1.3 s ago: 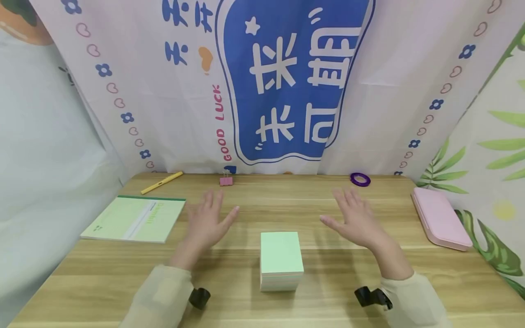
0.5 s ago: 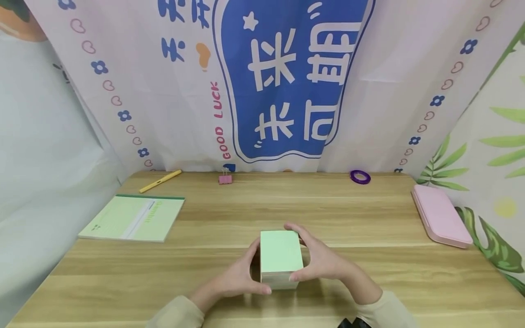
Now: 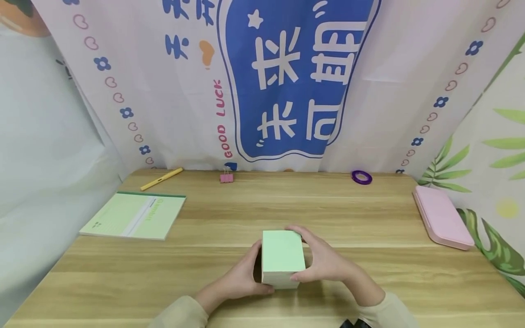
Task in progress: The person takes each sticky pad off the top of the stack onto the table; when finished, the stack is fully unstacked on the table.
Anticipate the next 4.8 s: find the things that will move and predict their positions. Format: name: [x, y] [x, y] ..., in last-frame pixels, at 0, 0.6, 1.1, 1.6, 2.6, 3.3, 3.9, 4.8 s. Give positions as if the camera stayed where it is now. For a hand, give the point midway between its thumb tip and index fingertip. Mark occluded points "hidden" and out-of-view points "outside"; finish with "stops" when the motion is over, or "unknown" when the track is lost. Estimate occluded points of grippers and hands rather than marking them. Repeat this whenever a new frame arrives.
green sticky note pad: [283, 251] [288, 249] [306, 231] [285, 200] [279, 191] stops
blue sticky note pad: hidden [277, 252] [277, 252] [277, 252] [277, 252] [277, 252] [277, 252] [290, 238]
right hand: [281, 250] [284, 247] [301, 231] [282, 201] [275, 193] [273, 197] [281, 247] [292, 238]

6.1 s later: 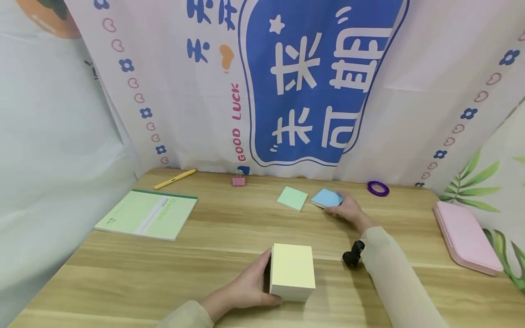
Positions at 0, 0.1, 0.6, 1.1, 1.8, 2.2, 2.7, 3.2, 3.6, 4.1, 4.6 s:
yellow sticky note pad: [293, 266] [293, 266] [293, 266] [293, 266] [293, 266] [297, 264] [317, 254] [363, 212] [373, 212] [366, 206] [364, 206]
right hand: [323, 200] [323, 201] [323, 196] [310, 206] [293, 262] [294, 265] [315, 254] [360, 215] [370, 213] [361, 208] [363, 206]

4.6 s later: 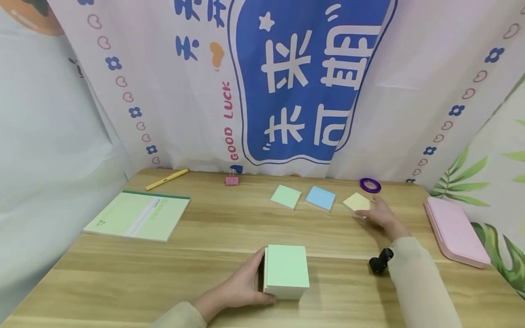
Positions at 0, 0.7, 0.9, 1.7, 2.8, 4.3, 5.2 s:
green sticky note pad: [287, 266] [287, 266] [287, 266] [298, 266] [395, 213] [399, 215] [399, 215]
right hand: [356, 203] [308, 225] [293, 248] [296, 266] [390, 216] [382, 195] [280, 260]

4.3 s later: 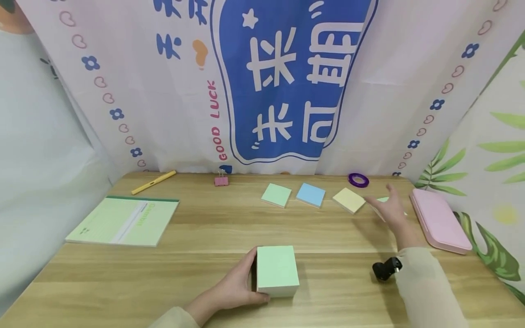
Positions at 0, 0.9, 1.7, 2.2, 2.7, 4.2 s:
green sticky note pad: [277, 266] [277, 266] [281, 264] [290, 241] [280, 218] [272, 228]
right hand: [370, 190] [272, 259] [277, 262] [285, 240] [275, 219] [276, 228]

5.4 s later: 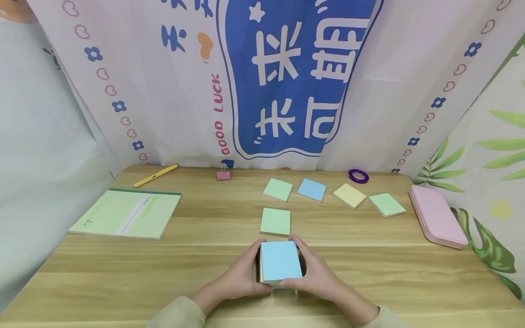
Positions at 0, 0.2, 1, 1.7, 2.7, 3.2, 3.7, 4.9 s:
blue sticky note pad: [281, 261] [281, 260] [288, 257] [291, 261] [301, 259] [298, 261] [311, 242] [318, 221]
right hand: [279, 256] [280, 256] [287, 253] [291, 259] [302, 255] [297, 260] [310, 245] [319, 219]

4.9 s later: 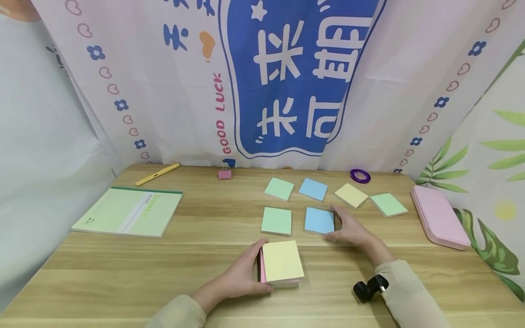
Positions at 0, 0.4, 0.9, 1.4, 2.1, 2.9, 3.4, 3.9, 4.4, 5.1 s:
yellow sticky note pad: [282, 261] [282, 261] [282, 261] [284, 261] [302, 254] [365, 225] [367, 228] stops
right hand: [320, 219] [312, 220] [286, 252] [282, 259] [299, 253] [359, 228] [362, 231] [361, 224] [308, 238] [279, 262]

